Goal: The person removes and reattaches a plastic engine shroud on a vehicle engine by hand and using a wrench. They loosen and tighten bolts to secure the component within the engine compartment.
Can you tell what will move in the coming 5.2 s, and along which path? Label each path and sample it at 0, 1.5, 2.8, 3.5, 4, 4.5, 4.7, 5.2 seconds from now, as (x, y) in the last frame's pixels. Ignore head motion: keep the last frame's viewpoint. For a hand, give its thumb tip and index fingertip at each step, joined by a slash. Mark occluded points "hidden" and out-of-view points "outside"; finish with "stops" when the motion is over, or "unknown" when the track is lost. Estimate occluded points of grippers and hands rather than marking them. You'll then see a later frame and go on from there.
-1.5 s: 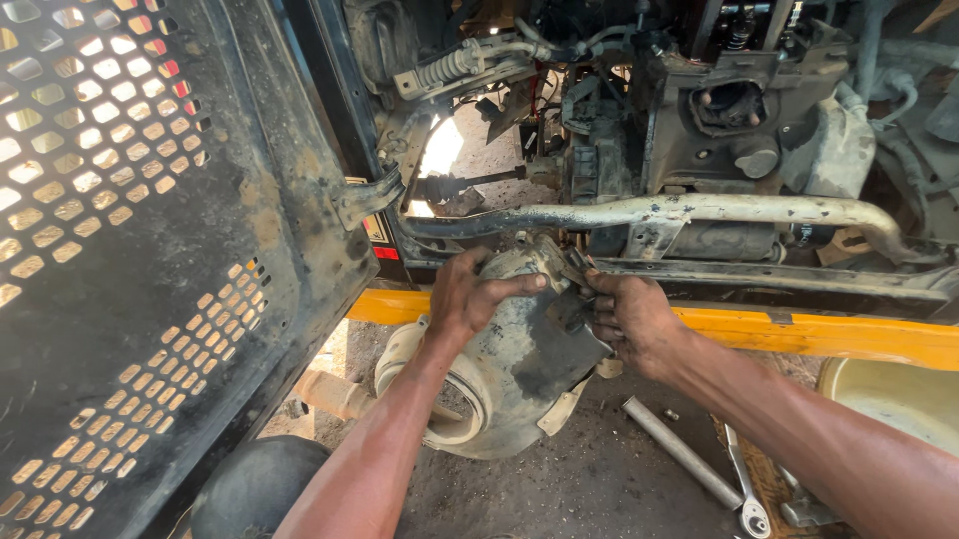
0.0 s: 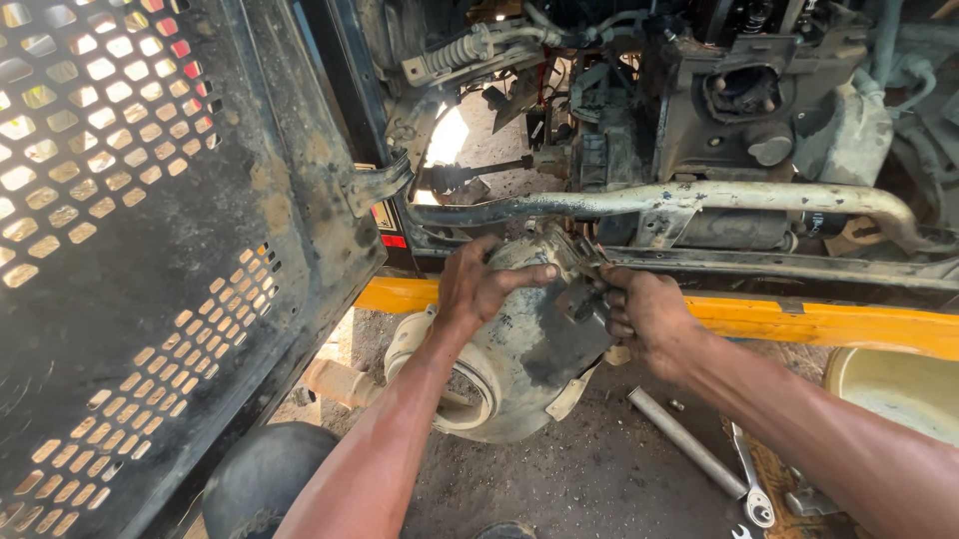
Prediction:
small dark-handled scraper: (596, 262) (587, 250) (584, 192) hidden hidden (593, 211) (602, 221) (623, 245)
left hand: (551, 278)/(492, 242) (553, 283)/(498, 248) (554, 291)/(510, 257) (553, 283)/(514, 252) (556, 281)/(515, 245) (552, 279)/(523, 253) (557, 278)/(508, 250) (554, 279)/(519, 257)
right hand: (610, 270)/(607, 283) (596, 261)/(592, 279) (575, 207)/(591, 210) (561, 197)/(583, 203) (561, 191)/(587, 211) (580, 208)/(592, 220) (573, 196)/(602, 212) (565, 195)/(583, 202)

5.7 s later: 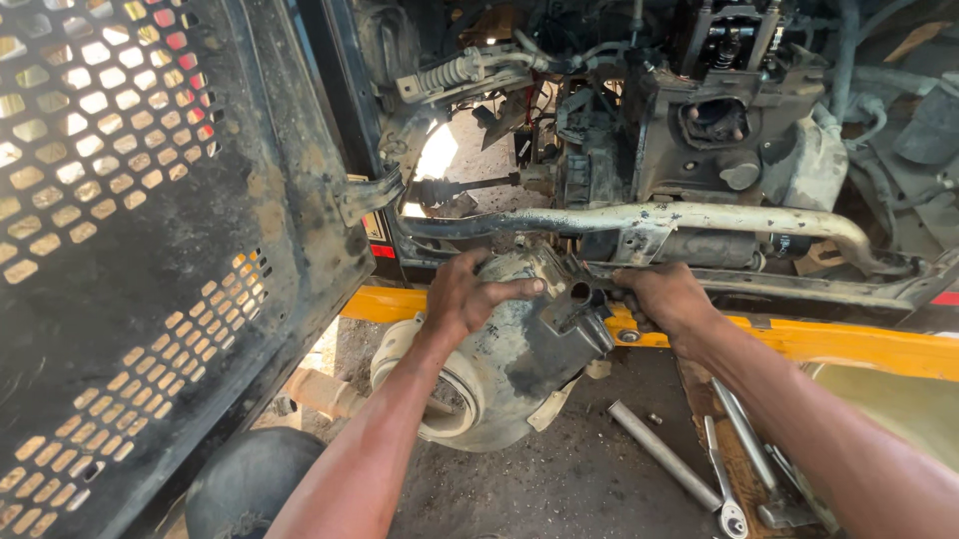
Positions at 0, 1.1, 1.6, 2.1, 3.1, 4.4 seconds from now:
small dark-handled scraper: (617, 284) (661, 248) (650, 294) (609, 278) (615, 292) (623, 331)
right hand: (617, 276)/(617, 287) (638, 247)/(637, 259) (631, 286)/(633, 304) (620, 286)/(617, 275) (615, 297)/(627, 300) (631, 340)/(628, 346)

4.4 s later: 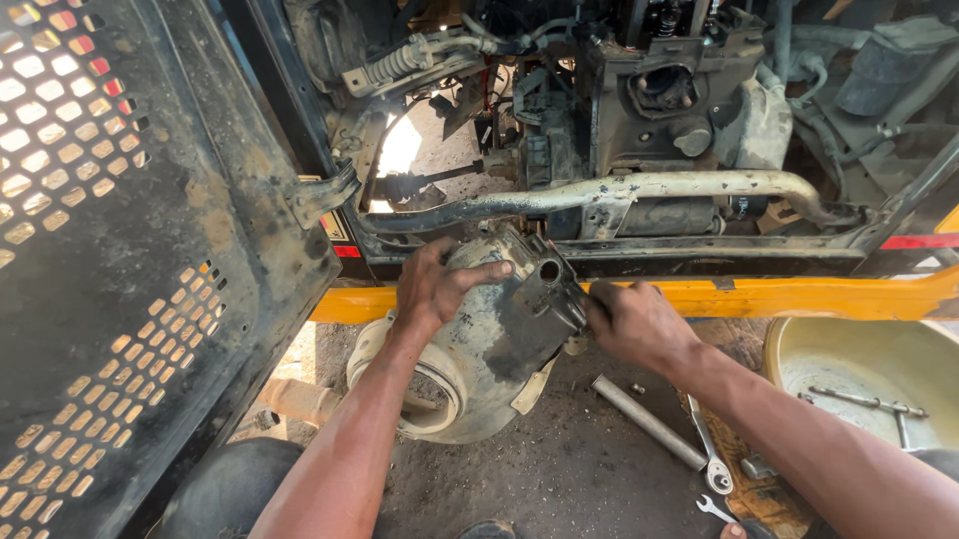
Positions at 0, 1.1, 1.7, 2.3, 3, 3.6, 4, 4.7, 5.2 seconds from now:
small dark-handled scraper: (589, 302) (636, 305) (593, 299) (586, 289) (577, 277) (578, 283) (575, 277) (584, 286) (566, 274)
right hand: (596, 311)/(595, 316) (631, 324)/(636, 314) (591, 295)/(588, 300) (583, 289)/(578, 297) (577, 283)/(578, 297) (583, 280)/(576, 288) (578, 272)/(590, 278) (581, 279)/(571, 294) (576, 274)/(576, 295)

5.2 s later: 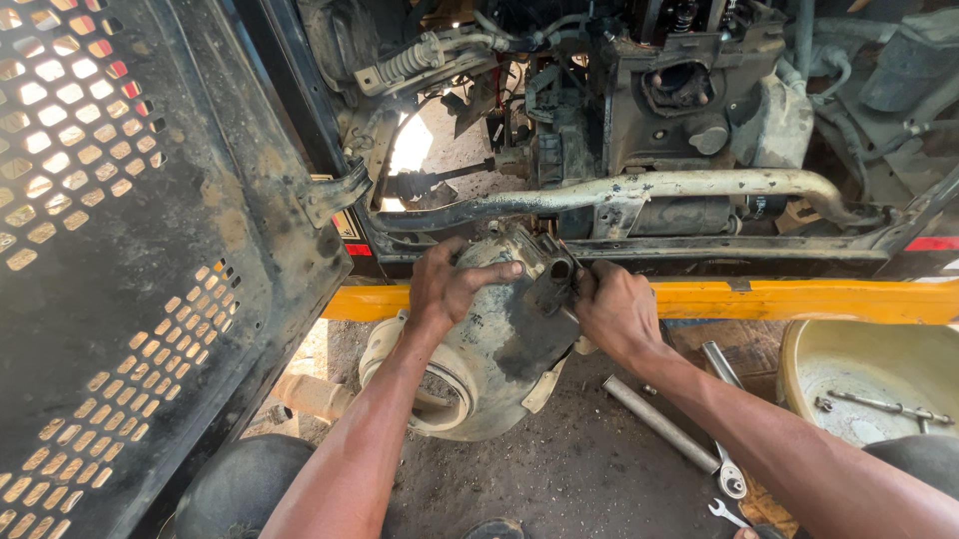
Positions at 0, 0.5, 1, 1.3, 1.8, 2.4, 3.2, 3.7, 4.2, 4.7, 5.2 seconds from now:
small dark-handled scraper: (578, 274) (579, 253) (577, 266) (578, 274) (579, 279) (584, 273) (600, 274) (619, 301) (595, 283) stops
right hand: (588, 274)/(588, 295) (587, 248)/(585, 265) (585, 265)/(583, 270) (583, 278)/(587, 288) (587, 277)/(595, 287) (595, 277)/(606, 288) (609, 271)/(611, 281) (636, 302)/(633, 301) (616, 294)/(626, 299) (606, 289)/(610, 282) (612, 297)/(629, 295)

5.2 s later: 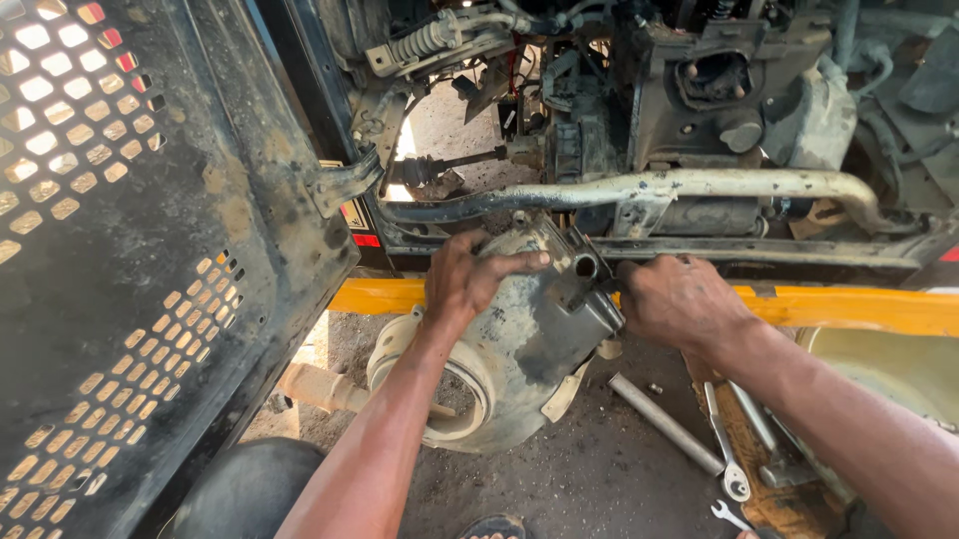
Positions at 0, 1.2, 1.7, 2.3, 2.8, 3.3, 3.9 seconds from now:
dirty beige plastic engine shroud: (503, 337) (506, 342) (506, 340) (500, 338) (502, 339) (487, 331) (408, 243)
small dark-handled scraper: (617, 280) (626, 276) (628, 285) (597, 254) (591, 243) (647, 257) (681, 289)
left hand: (545, 262)/(484, 241) (549, 258)/(486, 237) (547, 257)/(483, 236) (544, 256)/(483, 236) (542, 257)/(488, 240) (560, 308)/(493, 239) (596, 169)/(480, 84)
right hand: (638, 301)/(656, 299) (643, 288)/(633, 295) (648, 295)/(639, 285) (600, 260)/(602, 256) (589, 256)/(582, 250) (647, 264)/(651, 252) (668, 303)/(681, 300)

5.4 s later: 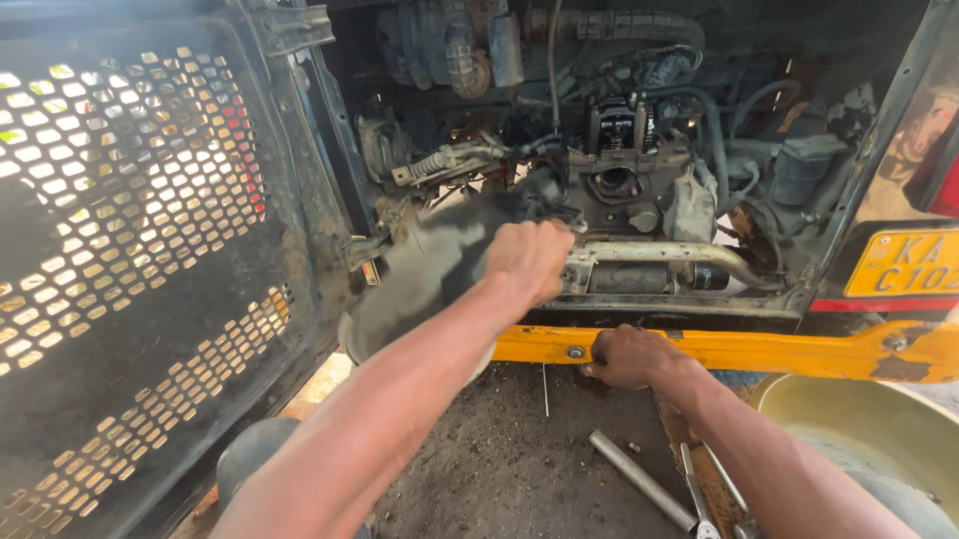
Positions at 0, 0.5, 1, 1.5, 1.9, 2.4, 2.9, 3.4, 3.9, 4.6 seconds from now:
dirty beige plastic engine shroud: (442, 269) (485, 282) (496, 252) (516, 248) (513, 234) (499, 225) (487, 221) (505, 229) stops
small dark-handled scraper: (595, 358) (608, 340) (633, 263) (638, 232) (568, 223) (558, 214) (552, 213) (562, 215) (543, 210) (558, 215)
left hand: (540, 273)/(543, 256) (518, 188)/(496, 180) (399, 219)/(439, 213) (417, 228)/(431, 242) (423, 230)/(438, 249) (429, 252)/(449, 194) (474, 264)/(456, 210) (496, 268)/(486, 199) (490, 272)/(486, 210) (488, 272)/(484, 198)
right hand: (585, 372)/(599, 360) (599, 346)/(612, 339) (616, 264)/(632, 266) (626, 230)/(630, 228) (557, 223)/(559, 213) (544, 216)/(547, 205) (539, 215)/(546, 192) (548, 216)/(553, 211) (539, 216)/(539, 209) (559, 211)/(560, 205)

